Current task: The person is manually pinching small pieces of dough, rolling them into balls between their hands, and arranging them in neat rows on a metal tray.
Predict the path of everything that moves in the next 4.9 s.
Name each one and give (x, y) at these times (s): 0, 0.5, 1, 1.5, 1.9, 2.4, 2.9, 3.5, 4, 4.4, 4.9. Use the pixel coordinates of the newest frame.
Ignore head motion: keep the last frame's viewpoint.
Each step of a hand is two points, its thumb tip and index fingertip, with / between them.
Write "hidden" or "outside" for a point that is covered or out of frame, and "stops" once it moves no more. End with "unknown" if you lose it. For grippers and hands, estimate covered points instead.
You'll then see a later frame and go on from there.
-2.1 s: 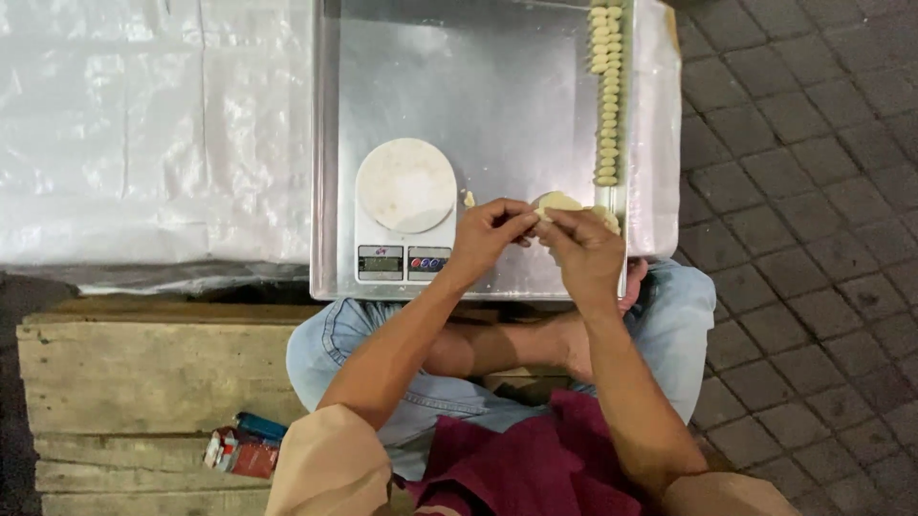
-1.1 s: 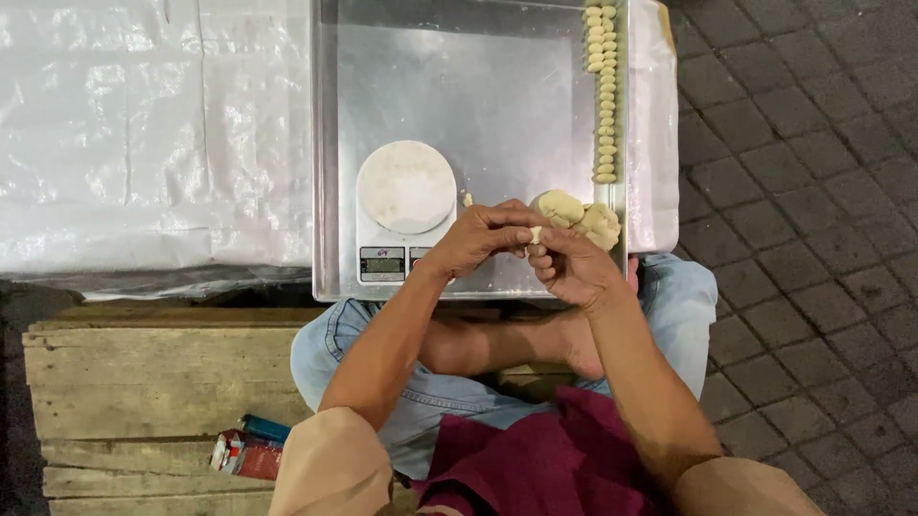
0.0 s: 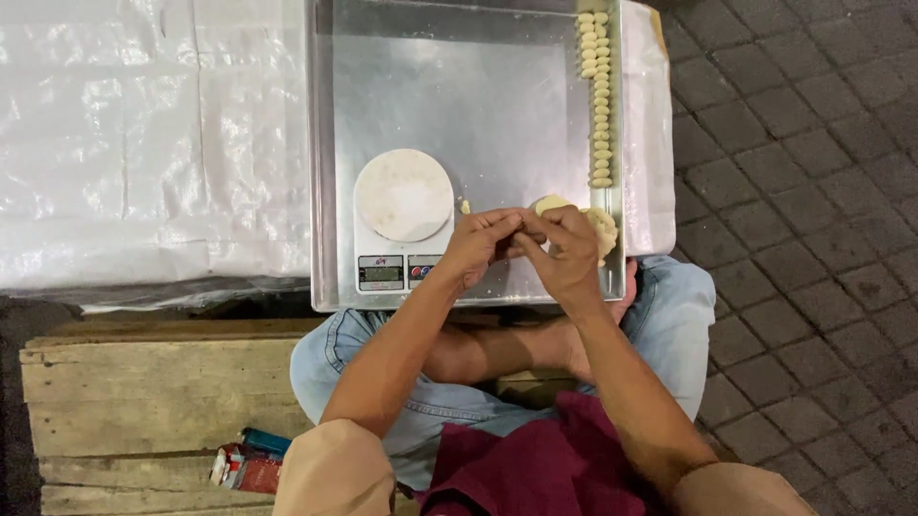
left hand: (518, 216)/(529, 219) (480, 256)/(479, 172) (461, 243)/(474, 164) (381, 205)/(442, 180) (425, 185)/(494, 149) (438, 216)/(494, 182) (433, 194)/(468, 195) (423, 200)/(463, 150) (449, 209)/(487, 198) (454, 248)/(469, 194) (449, 193)/(504, 196)
right hand: (522, 227)/(525, 215) (486, 226)/(498, 154) (445, 241)/(458, 160) (415, 261)/(426, 174) (429, 270)/(438, 184) (463, 224)/(477, 150) (447, 225)/(458, 149) (427, 269)/(444, 186) (444, 254)/(455, 175) (458, 237)/(472, 169) (478, 229)/(499, 167)

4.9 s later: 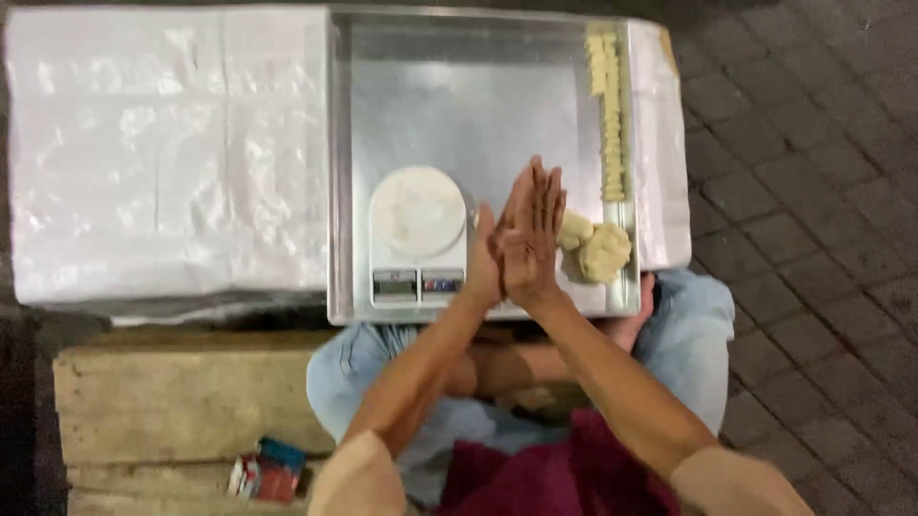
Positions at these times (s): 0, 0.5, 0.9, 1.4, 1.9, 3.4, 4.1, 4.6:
small oval dough piece: hidden hidden (493, 239) (547, 158) (593, 86) (580, 57) stops
small ragged dough lump: hidden hidden hidden (502, 237) (502, 237) (503, 227) (478, 203) (478, 203)
left hand: (468, 200)/(522, 202) (471, 207)/(507, 195) (464, 192)/(511, 192) (455, 175)/(505, 161) (478, 177)/(499, 173) (492, 244)/(494, 225) (514, 238)/(506, 228) (414, 166)/(406, 158)
right hand: (498, 235)/(517, 174) (502, 223)/(518, 158) (502, 202)/(516, 154) (518, 211)/(521, 195) (601, 89)/(602, 83) (504, 249)/(510, 246) (519, 239)/(513, 230) (505, 240)/(502, 234)

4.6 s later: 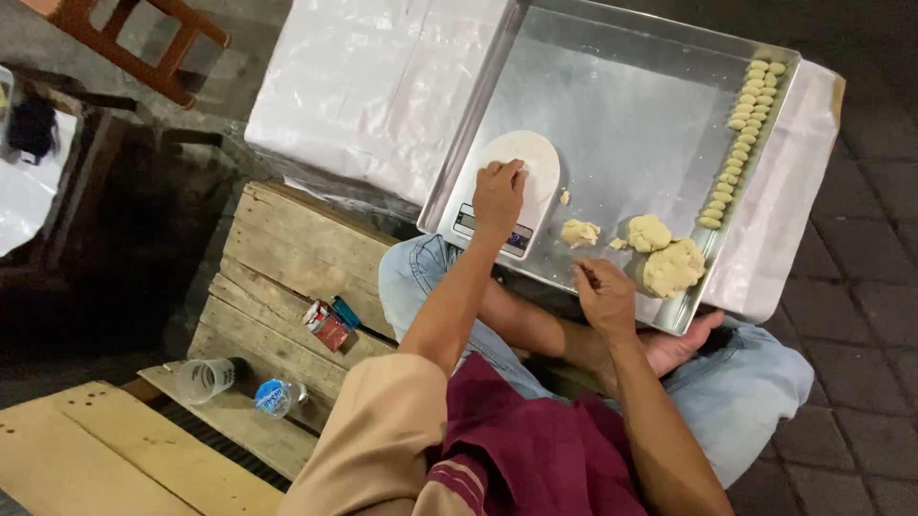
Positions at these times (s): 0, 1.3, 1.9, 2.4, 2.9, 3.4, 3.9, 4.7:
small oval dough piece: hidden (579, 264) (569, 253) (569, 257) (571, 255) (565, 258) (565, 260) (508, 154)
left hand: (525, 176)/(521, 167) (572, 266)/(580, 261) (567, 260)/(569, 251) (560, 254)/(564, 257) (562, 259)/(564, 253) (564, 261)/(564, 255) (564, 257)/(564, 258) (509, 162)/(510, 153)

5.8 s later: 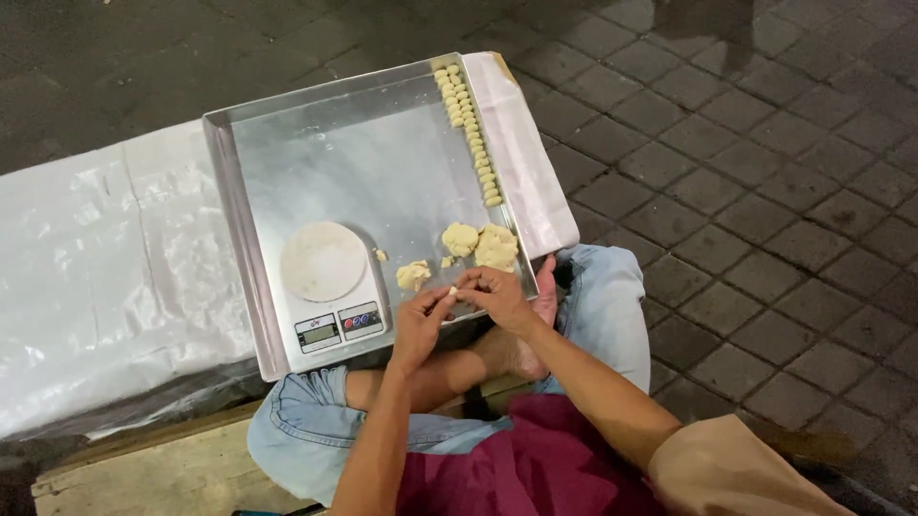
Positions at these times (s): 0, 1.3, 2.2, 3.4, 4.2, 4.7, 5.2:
small oval dough piece: (453, 291) hidden hidden hidden hidden hidden (408, 302)
left hand: (449, 294)/(453, 292) (449, 309)/(449, 295) (449, 327)/(452, 311) (392, 341)/(440, 318) (441, 329)/(433, 318) (413, 290)/(445, 274) (377, 272)/(425, 254)
right hand: (457, 294)/(457, 285) (435, 284)/(421, 249) (382, 336)/(373, 299) (396, 374)/(379, 279) (397, 320)/(404, 274) (407, 299)/(404, 248) (419, 306)/(406, 294)

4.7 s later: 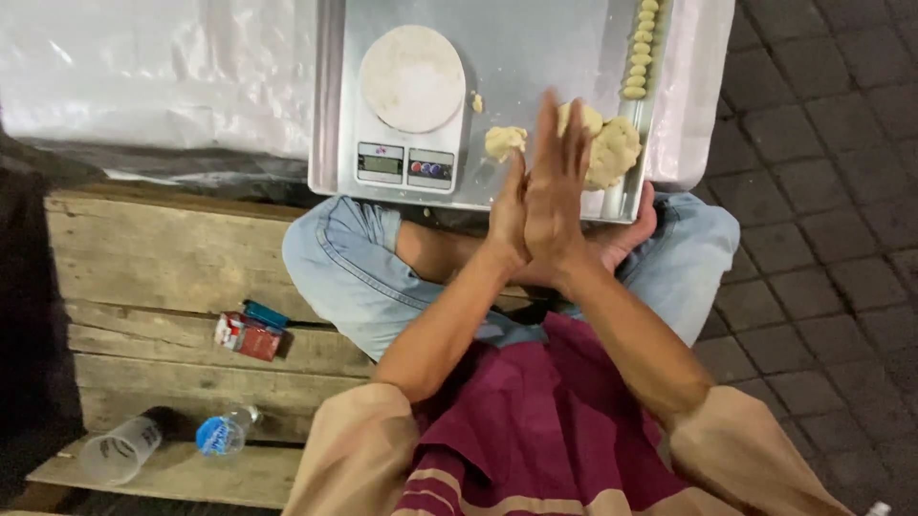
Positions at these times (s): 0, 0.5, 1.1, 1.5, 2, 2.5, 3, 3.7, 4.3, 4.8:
small oval dough piece: hidden (515, 173) outside outside outside stops
small ragged dough lump: (505, 142) (505, 142) (505, 142) (505, 142) (505, 142) (505, 142) (500, 121) hidden hidden hidden
left hand: (514, 161)/(552, 158) (489, 120)/(547, 123) (536, 172)/(537, 161) (535, 190)/(535, 176) (531, 211)/(527, 204) (525, 228)/(527, 204) (522, 175)/(510, 136) (535, 129)/(540, 135) (550, 90)/(538, 76) (547, 85)/(537, 74)
right hand: (537, 171)/(556, 104) (526, 183)/(521, 163) (645, 3)/outside outside (624, 8)/outside (464, 119)/(471, 88) (531, 79)/(506, 104) (671, 119)/(674, 118) (666, 105)/(654, 113) (662, 106)/(647, 116)

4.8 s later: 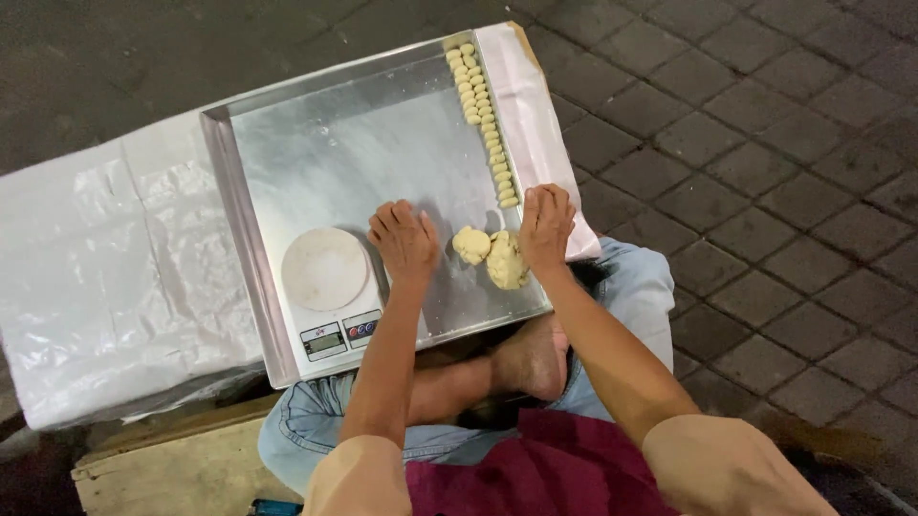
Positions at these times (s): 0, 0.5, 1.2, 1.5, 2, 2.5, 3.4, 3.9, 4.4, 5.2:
left hand: (424, 211)/(411, 208) (444, 234)/(421, 241) (434, 165)/(384, 144) (434, 172)/(387, 149) (451, 261)/(429, 238) (451, 224)/(432, 238) (440, 150)/(393, 132) (455, 246)/(409, 223) (439, 200)/(401, 177) (447, 233)/(442, 230)
right hand: (528, 189)/(528, 195) (527, 191)/(528, 199) (529, 191)/(521, 192) (531, 187)/(525, 189) (528, 188)/(529, 194) (530, 196)/(532, 198) (524, 197)/(531, 180) (531, 189)/(538, 172) (525, 191)/(522, 188) (530, 185)/(535, 167)

